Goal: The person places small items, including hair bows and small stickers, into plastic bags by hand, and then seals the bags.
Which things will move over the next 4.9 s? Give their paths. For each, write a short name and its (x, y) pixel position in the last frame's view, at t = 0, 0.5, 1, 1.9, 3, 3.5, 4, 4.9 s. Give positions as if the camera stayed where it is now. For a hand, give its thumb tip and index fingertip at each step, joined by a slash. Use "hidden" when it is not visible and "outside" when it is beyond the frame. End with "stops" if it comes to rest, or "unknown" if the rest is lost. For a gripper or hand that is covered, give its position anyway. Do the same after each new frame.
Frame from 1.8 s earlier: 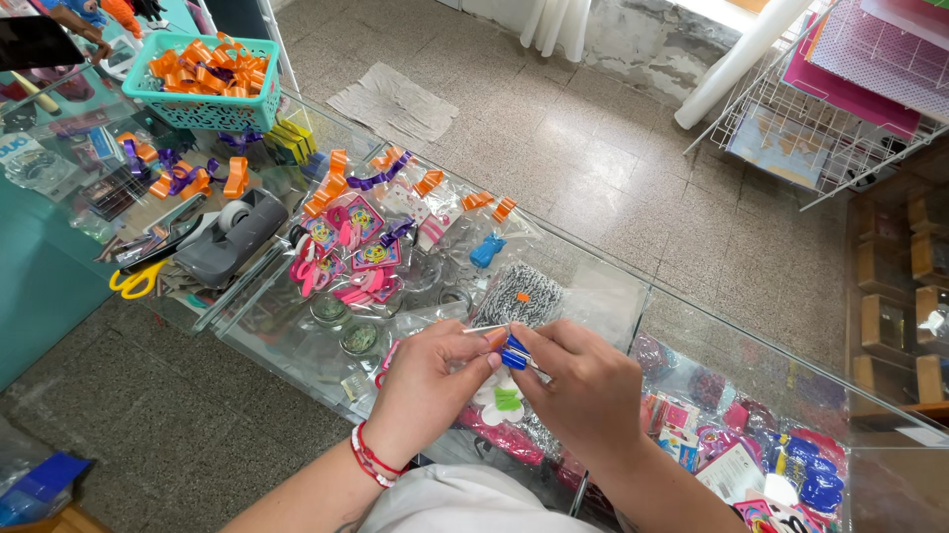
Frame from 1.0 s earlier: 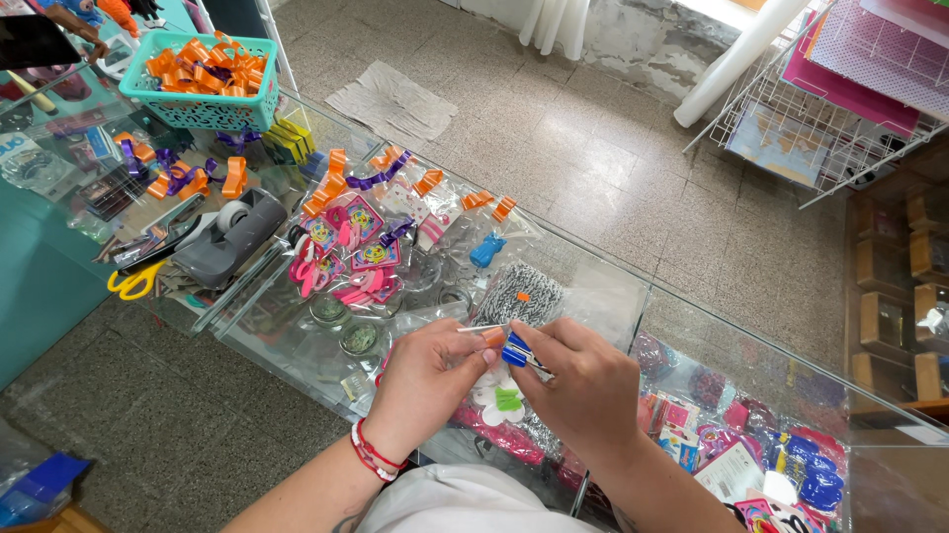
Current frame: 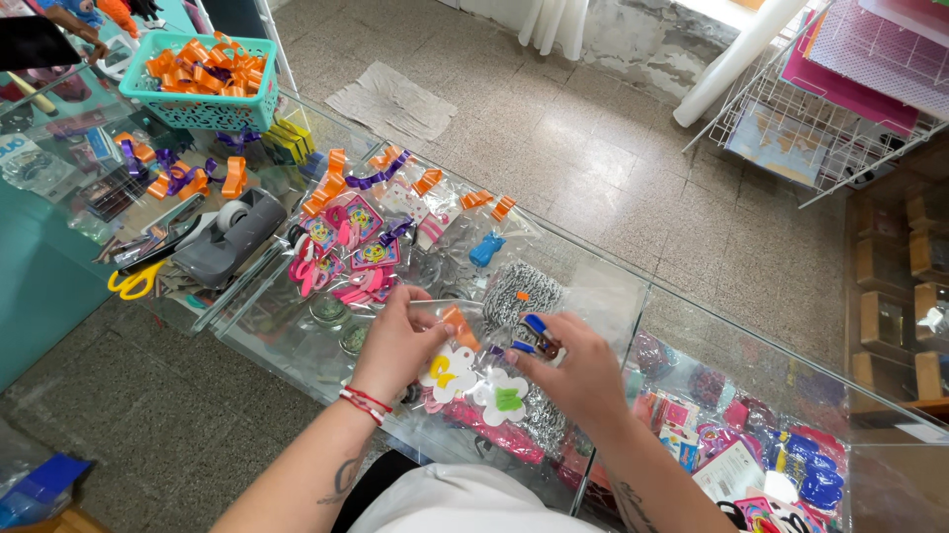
bag with blue toy and orange ribbon: (485, 247) (489, 248) (511, 247) (503, 330) (507, 335) (505, 342) (507, 346) (494, 342)
left hand: (449, 329)/(430, 303) (486, 284)/(480, 250) (505, 261)/(497, 235) (492, 281)/(501, 279) (506, 332)/(523, 319) (511, 338)/(526, 322) (514, 345)/(529, 333) (506, 330)/(518, 322)
right hand: (509, 355)/(521, 320) (515, 346)/(520, 318) (529, 342)/(524, 321) (540, 357)/(527, 324) (534, 340)/(529, 303) (536, 346)/(533, 306) (536, 342)/(535, 318) (533, 352)/(536, 308)

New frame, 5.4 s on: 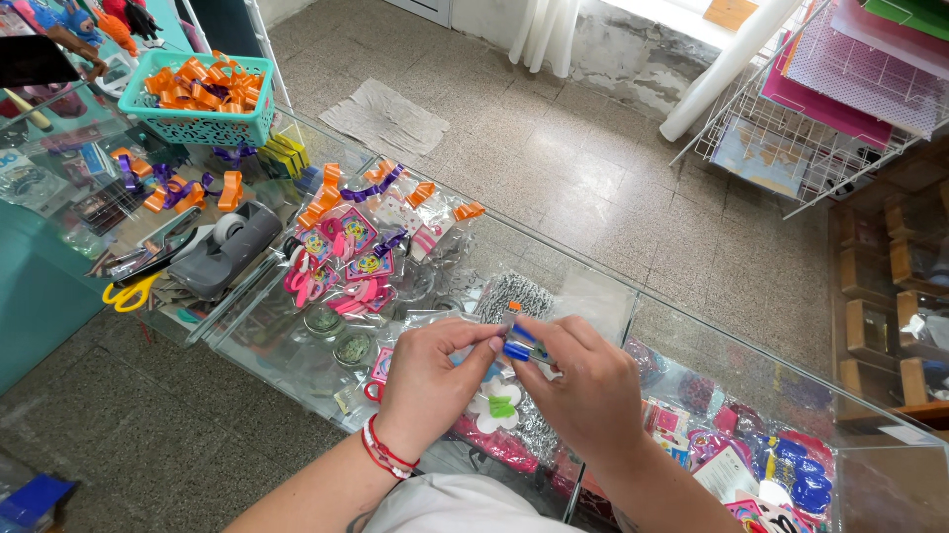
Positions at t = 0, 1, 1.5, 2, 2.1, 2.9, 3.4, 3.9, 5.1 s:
small blue stapler: (520, 343) (515, 340) (515, 342) (509, 341) (508, 341) (503, 342) stops
bag with blue toy and orange ribbon: (483, 352) (463, 369) (465, 352) (464, 341) (464, 339) (462, 342) (467, 350) (465, 353) (463, 367)
left hand: (496, 343)/(509, 330) (475, 340)/(474, 328) (478, 332)/(490, 318) (483, 337)/(495, 327) (479, 334)/(496, 335) (477, 339)/(495, 322) (479, 335)/(492, 332) (475, 341)/(495, 328) (473, 341)/(489, 333)
right hand: (516, 351)/(520, 318) (498, 370)/(506, 317) (514, 351)/(513, 316) (517, 354)/(510, 316) (519, 355)/(514, 314) (512, 352)/(505, 314) (512, 354)/(504, 313) (512, 355)/(501, 318) (513, 355)/(497, 321)

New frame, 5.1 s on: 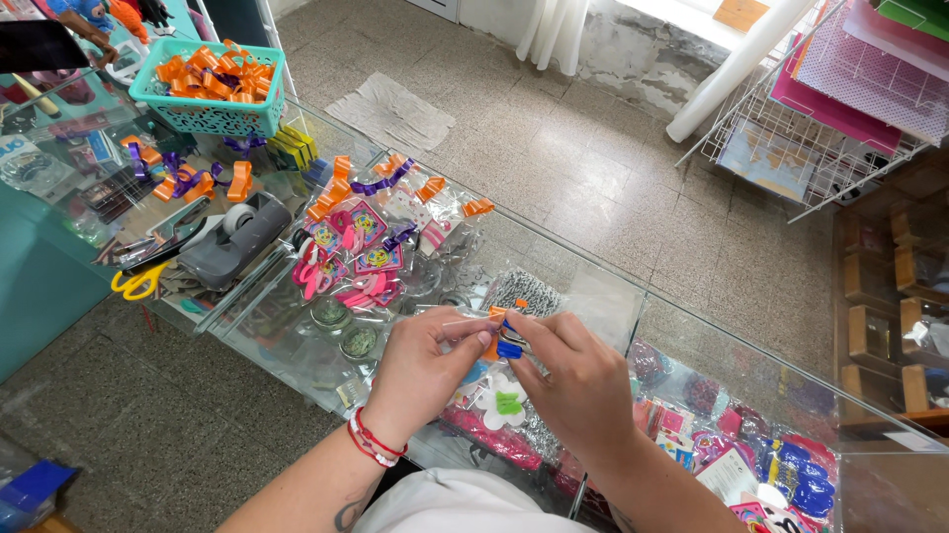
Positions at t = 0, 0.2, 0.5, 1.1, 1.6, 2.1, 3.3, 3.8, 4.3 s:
small blue stapler: (512, 339) (510, 340) (512, 340) (514, 339) (514, 348) (519, 339) (516, 382) (513, 384) (518, 378)
bag with blue toy and orange ribbon: (474, 363) (474, 366) (477, 364) (480, 364) (478, 367) (472, 364) (446, 358) (453, 353) (456, 351)
left hand: (484, 337)/(500, 329) (484, 336)/(502, 322) (485, 333)/(502, 322) (487, 333)/(504, 325) (490, 335)/(506, 327) (483, 328)/(497, 324) (454, 320)/(465, 317) (454, 313)/(466, 313) (437, 296)/(430, 283)
right hand: (525, 352)/(509, 317) (524, 353)/(509, 318) (525, 353)/(508, 314) (525, 351)/(514, 312) (531, 352)/(510, 319) (525, 356)/(523, 309) (503, 406)/(506, 364) (498, 405)/(505, 365) (506, 398)/(515, 359)

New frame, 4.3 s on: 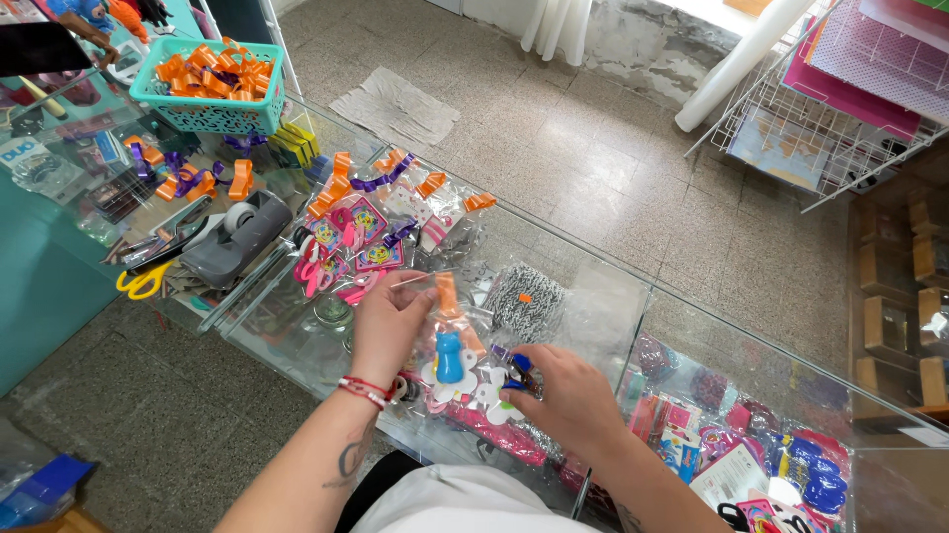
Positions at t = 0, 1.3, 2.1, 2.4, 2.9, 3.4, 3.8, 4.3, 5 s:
small blue stapler: (519, 375) (517, 370) (516, 347) (523, 335) (496, 382) (502, 376) stops
bag with blue toy and orange ribbon: (448, 351) (415, 304) stops
bag with pink card and purple ribbon: (360, 221) (350, 225) (453, 324) (463, 331) (471, 365) (469, 361) (474, 367) (467, 373) (469, 374)
left hand: (436, 294)/(429, 281) (382, 241)/(385, 246) (435, 271)/(437, 253) (460, 305)/(465, 288) (492, 335)/(499, 310) (489, 319)/(486, 282) (494, 329)/(495, 288) (465, 330)/(490, 270) (479, 331)/(484, 254)
right hand: (507, 395)/(516, 356) (506, 396)/(512, 351) (512, 382)/(502, 319) (506, 369)/(509, 308) (484, 420)/(484, 357) (485, 414)/(488, 354) (483, 415)/(487, 351) (483, 413)/(489, 353) (480, 406)/(490, 344)

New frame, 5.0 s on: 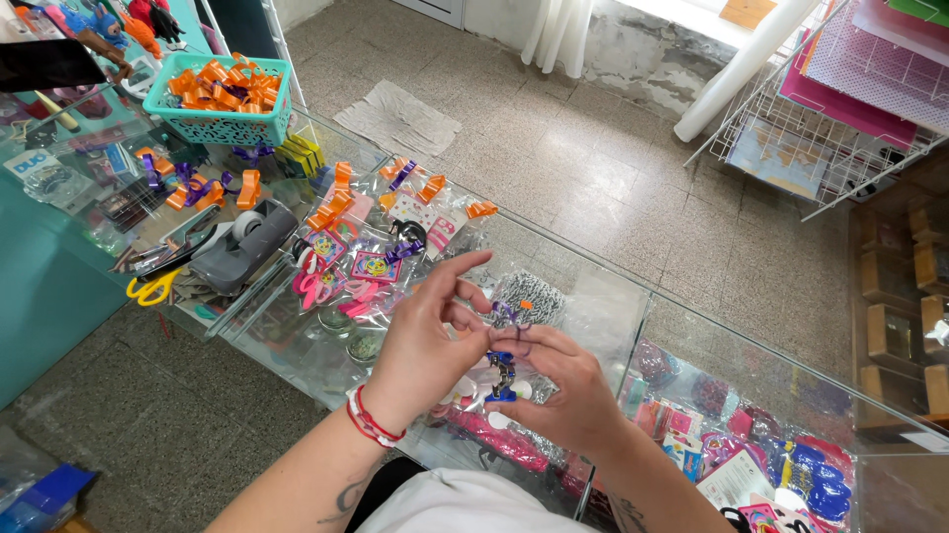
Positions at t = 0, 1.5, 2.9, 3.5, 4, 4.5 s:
small blue stapler: (501, 376) (519, 366) (517, 363) (515, 370) (535, 357) (534, 359)
bag with pink card and purple ribbon: (474, 373) (484, 377) (485, 366) (488, 366) (494, 365) (497, 366)
left hand: (483, 334)/(488, 259) (497, 350)/(509, 323) (484, 342)/(488, 322) (491, 345)/(491, 316) (494, 341)/(489, 311) (502, 350)/(497, 322)
right hand: (485, 408)/(494, 346) (507, 401)/(509, 343) (505, 381)/(527, 344) (494, 398)/(513, 341) (509, 377)/(528, 329) (514, 381)/(524, 332)

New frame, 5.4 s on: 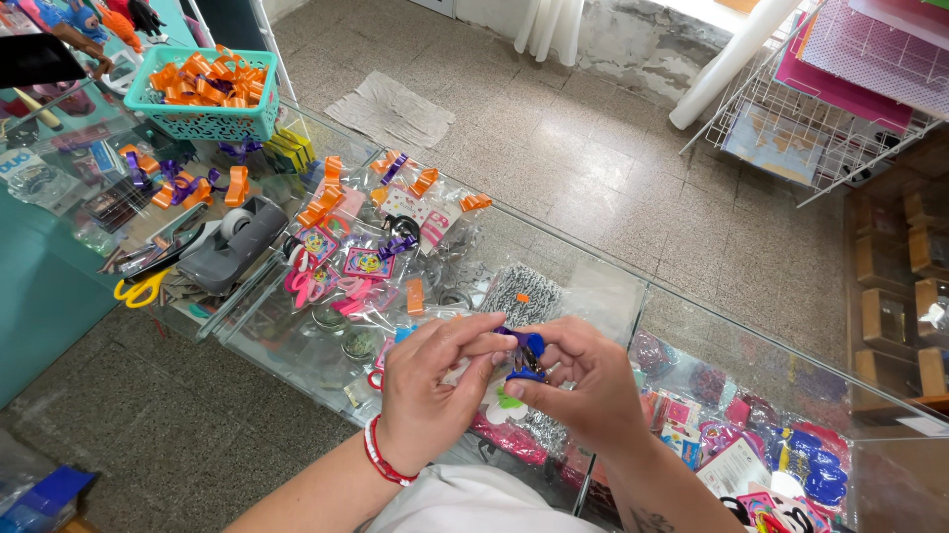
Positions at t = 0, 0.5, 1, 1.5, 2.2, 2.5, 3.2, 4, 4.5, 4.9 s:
small blue stapler: (528, 357) (530, 354) (530, 345) (521, 354) (527, 354) (528, 355) (529, 353) (533, 350) (516, 371) (505, 394)
bag with pink card and purple ribbon: (495, 370) (493, 369) (487, 369) (481, 361) (486, 362) (489, 362) (495, 364) (490, 365) (478, 375) (473, 371)
left hand: (491, 350)/(497, 319) (476, 334)/(483, 300) (489, 342)/(492, 335) (484, 330)/(489, 325) (496, 344)/(501, 342) (497, 345)/(505, 343) (495, 348)/(509, 345) (488, 337)/(493, 334) (492, 340)/(494, 336) (501, 340)/(481, 364)
right hand: (506, 389)/(515, 337) (508, 384)/(520, 332) (510, 378)/(523, 323) (496, 382)/(509, 326) (501, 378)/(522, 332) (502, 378)/(519, 337) (508, 385)/(517, 339) (510, 380)/(526, 332) (493, 406)/(499, 350) (515, 409)/(492, 371)

